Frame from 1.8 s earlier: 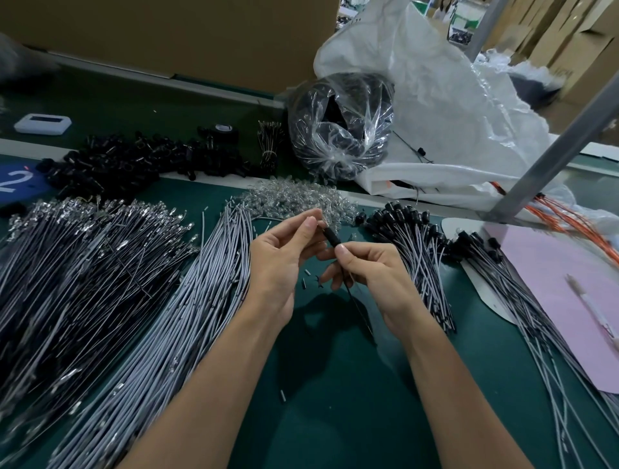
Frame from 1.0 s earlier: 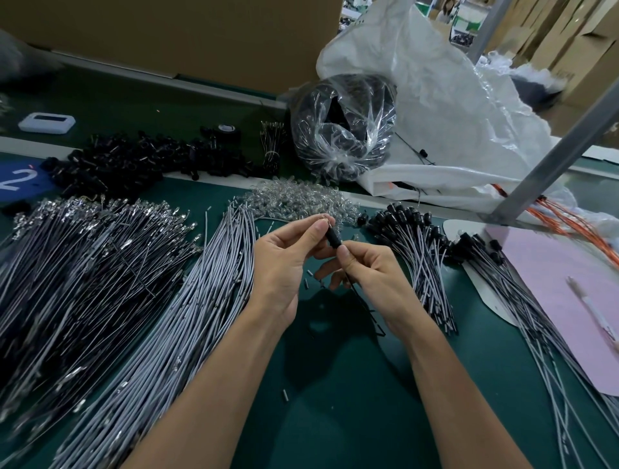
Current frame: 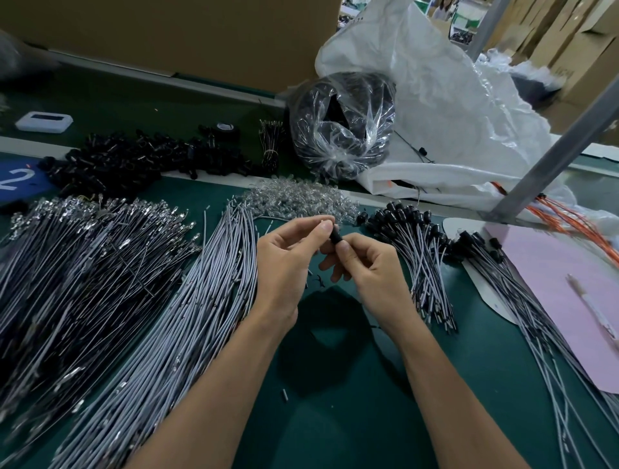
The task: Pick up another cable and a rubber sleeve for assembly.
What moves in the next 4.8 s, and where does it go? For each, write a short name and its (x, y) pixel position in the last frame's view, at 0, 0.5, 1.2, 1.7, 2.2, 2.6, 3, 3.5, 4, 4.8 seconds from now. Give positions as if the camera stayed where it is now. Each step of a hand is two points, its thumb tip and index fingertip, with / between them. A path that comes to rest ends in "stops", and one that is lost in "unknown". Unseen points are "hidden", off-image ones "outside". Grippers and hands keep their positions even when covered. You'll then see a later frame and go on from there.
two-wire cable assembly with black sleeve: (340, 248) (341, 238) (342, 229) (342, 225) (312, 218) (310, 283) (310, 293) (311, 308) (299, 322) (293, 336)
left hand: (331, 227)/(334, 220) (348, 236)/(348, 226) (349, 237)/(350, 223) (351, 230)/(352, 229) (322, 220)/(334, 229) (321, 228)/(325, 232) (334, 241)/(331, 235) (345, 254)/(339, 245) (342, 251)/(346, 238) (344, 260)/(346, 245)
right hand: (336, 243)/(322, 250) (341, 238)/(330, 247) (339, 239)/(328, 252) (333, 240)/(322, 252) (312, 250)/(303, 263) (361, 232)/(348, 234) (355, 246)/(351, 242) (352, 236)/(348, 228) (349, 242)/(350, 229) (355, 248)/(352, 244)

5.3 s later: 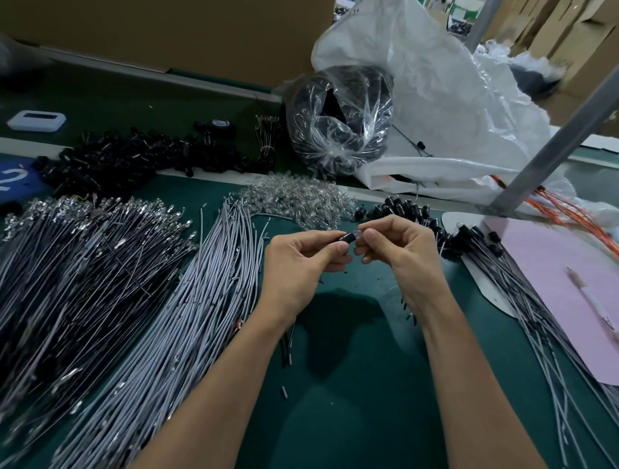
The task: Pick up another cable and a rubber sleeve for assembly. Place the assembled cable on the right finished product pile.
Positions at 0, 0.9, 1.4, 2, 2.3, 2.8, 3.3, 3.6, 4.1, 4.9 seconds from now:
two-wire cable assembly with black sleeve: (292, 331) (289, 335) (290, 337) (290, 336) (290, 337) (447, 276) (456, 274) (461, 272) stops
long gray cable: hidden hidden hidden hidden hidden hidden hidden hidden (260, 247) (275, 218)
left hand: (346, 246)/(346, 233) (350, 256)/(349, 242) (355, 261)/(360, 248) (353, 257)/(354, 238) (350, 251)/(354, 238) (294, 207)/(322, 216) (322, 217)/(336, 237) (234, 200)/(217, 197) (196, 217)/(186, 221) (298, 167)/(298, 181)
right hand: (360, 234)/(358, 231) (358, 246)/(357, 238) (366, 256)/(363, 249) (361, 257)/(357, 249) (361, 246)/(354, 236) (436, 202)/(415, 200) (378, 197)/(370, 192) (279, 226)/(270, 226) (267, 236)/(261, 234) (281, 209)/(276, 209)

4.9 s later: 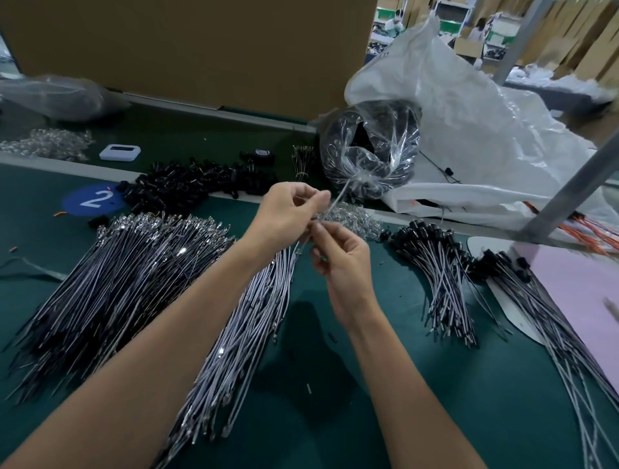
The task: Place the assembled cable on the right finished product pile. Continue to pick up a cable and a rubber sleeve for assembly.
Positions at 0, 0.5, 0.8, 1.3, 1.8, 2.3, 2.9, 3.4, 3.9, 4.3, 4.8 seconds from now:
long gray cable: (308, 235) (365, 266) (379, 285) (340, 295) (330, 282) (321, 312) (306, 320) (342, 304) (338, 306) (372, 293) (452, 313)
short black cable: hidden hidden hidden (317, 266) (316, 220) (305, 250) (298, 259) (336, 248) (325, 246) (372, 221) (403, 247)
black rubber sleeve: hidden hidden hidden hidden hidden hidden hidden hidden hidden (302, 174) (344, 239)
left hand: (329, 193)/(328, 205) (202, 288)/(186, 282) (205, 268)/(197, 273) (311, 231)/(303, 215) (325, 228)/(316, 222) (312, 234)/(298, 225) (307, 222)/(307, 219) (268, 200)/(262, 191) (224, 193)/(229, 198) (302, 167)/(298, 171) (342, 247)/(345, 232)
right hand: (313, 227)/(308, 227) (426, 209)/(423, 203) (424, 214)/(418, 206) (350, 222)/(347, 217) (332, 231)/(330, 222) (316, 245)/(313, 244) (299, 260)/(297, 262) (334, 242)/(331, 241) (322, 243)/(320, 242) (366, 215)/(368, 212) (409, 249)/(411, 237)

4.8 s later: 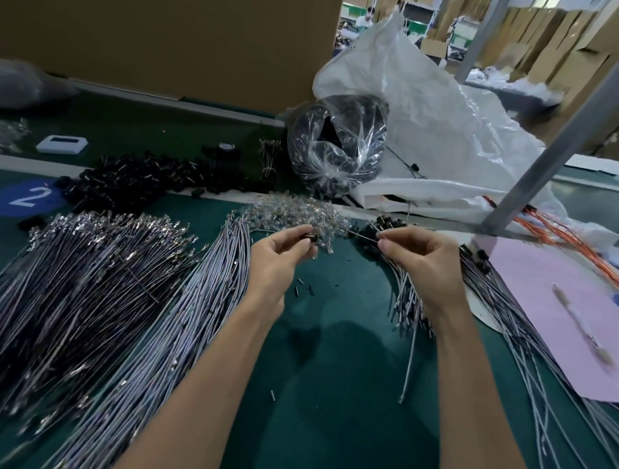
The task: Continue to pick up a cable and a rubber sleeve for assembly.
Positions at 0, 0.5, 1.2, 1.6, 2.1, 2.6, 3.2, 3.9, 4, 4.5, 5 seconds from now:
long gray cable: (418, 309) (415, 310) (413, 311) (417, 316) (348, 250) (354, 248) (345, 251) (349, 246) (349, 246) (361, 246) (362, 249)
short black cable: (369, 244) (368, 248) (368, 251) (363, 254) (346, 253) (348, 251) (343, 257) (345, 249) (345, 250) (343, 244) (335, 253)
black rubber sleeve: (311, 237) (307, 232) (315, 235) (314, 238) (328, 245) (330, 244) (335, 250) (335, 242) (336, 243) (298, 229) (303, 231)
left hand: (309, 245)/(312, 229) (306, 239)/(304, 228) (314, 242)/(311, 230) (315, 242)/(314, 231) (332, 251)/(329, 238) (336, 252)/(332, 235) (340, 259)/(336, 241) (344, 253)/(331, 241) (341, 248)/(334, 244) (292, 228)/(288, 228) (297, 227)/(292, 228)
right hand: (376, 246)/(377, 234) (375, 251)/(377, 240) (376, 254)/(377, 247) (371, 258)/(370, 251) (349, 258)/(346, 253) (350, 251)/(348, 252) (342, 256)/(342, 254) (343, 249)/(349, 250) (344, 248)/(350, 250) (364, 251)/(359, 242) (368, 252)/(361, 247)

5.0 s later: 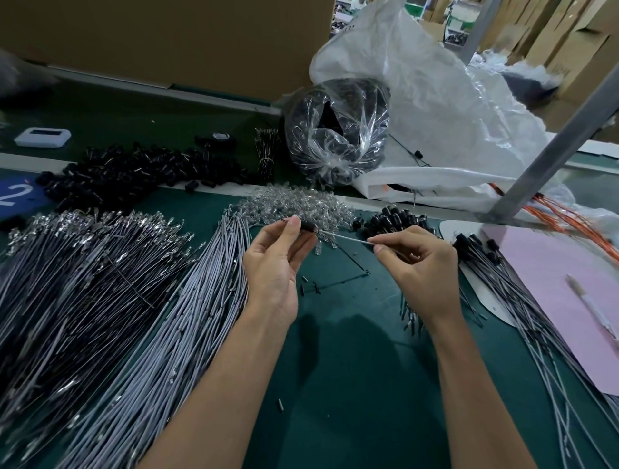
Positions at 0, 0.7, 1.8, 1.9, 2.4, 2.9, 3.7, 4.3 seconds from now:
long gray cable: (370, 244) (380, 243) (461, 356) (469, 366) (472, 375) (474, 371) (461, 351) (455, 352)
short black cable: (341, 249) (347, 254) (364, 257) (364, 258) (362, 253) (357, 252) (359, 254) (363, 265)
black rubber sleeve: (307, 225) (313, 230) (341, 238) (341, 238) (345, 241) (341, 237) (344, 239) (348, 241)
left hand: (300, 222)/(295, 223) (308, 225)/(302, 226) (346, 244)/(342, 229) (344, 243)/(341, 229) (348, 247)/(345, 233) (345, 243)/(341, 230) (346, 245)/(345, 231) (350, 247)/(348, 235)
right hand: (377, 247)/(369, 241) (381, 243)/(372, 235) (356, 243)/(355, 245) (357, 244)/(355, 243) (359, 241)/(354, 246) (357, 242)/(356, 247) (355, 244)/(350, 236) (358, 246)/(357, 236)

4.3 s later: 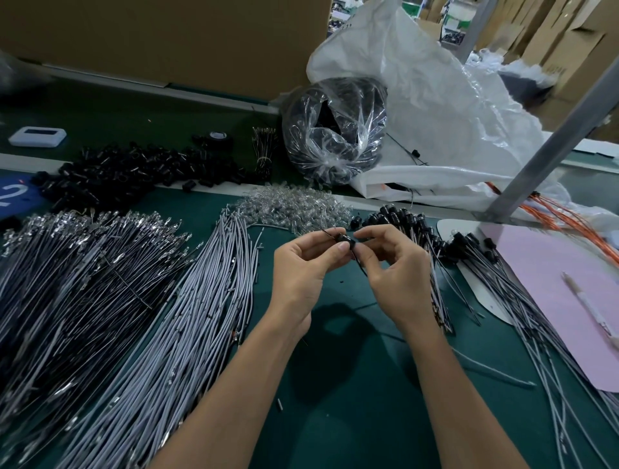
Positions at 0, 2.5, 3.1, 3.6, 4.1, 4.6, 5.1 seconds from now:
long gray cable: (453, 350) (446, 303) (367, 336) (370, 342) (376, 348) (396, 344) (394, 342)
short black cable: (361, 264) (438, 261) (345, 271) (351, 277) (367, 300) (382, 318) (379, 310)
black rubber sleeve: (346, 241) (430, 206) (334, 226) (342, 235) (348, 235) (360, 236) (361, 237)
left hand: (348, 246)/(346, 234) (242, 173)/(267, 165) (333, 229)/(336, 220) (342, 236)/(347, 230) (342, 244)/(352, 231) (354, 243)/(357, 231) (357, 254)/(359, 231)
right hand: (356, 245)/(355, 236) (424, 209)/(406, 204) (335, 258)/(335, 252) (336, 251)/(332, 260) (343, 251)/(337, 261) (347, 235)/(342, 256) (360, 231)/(336, 260)

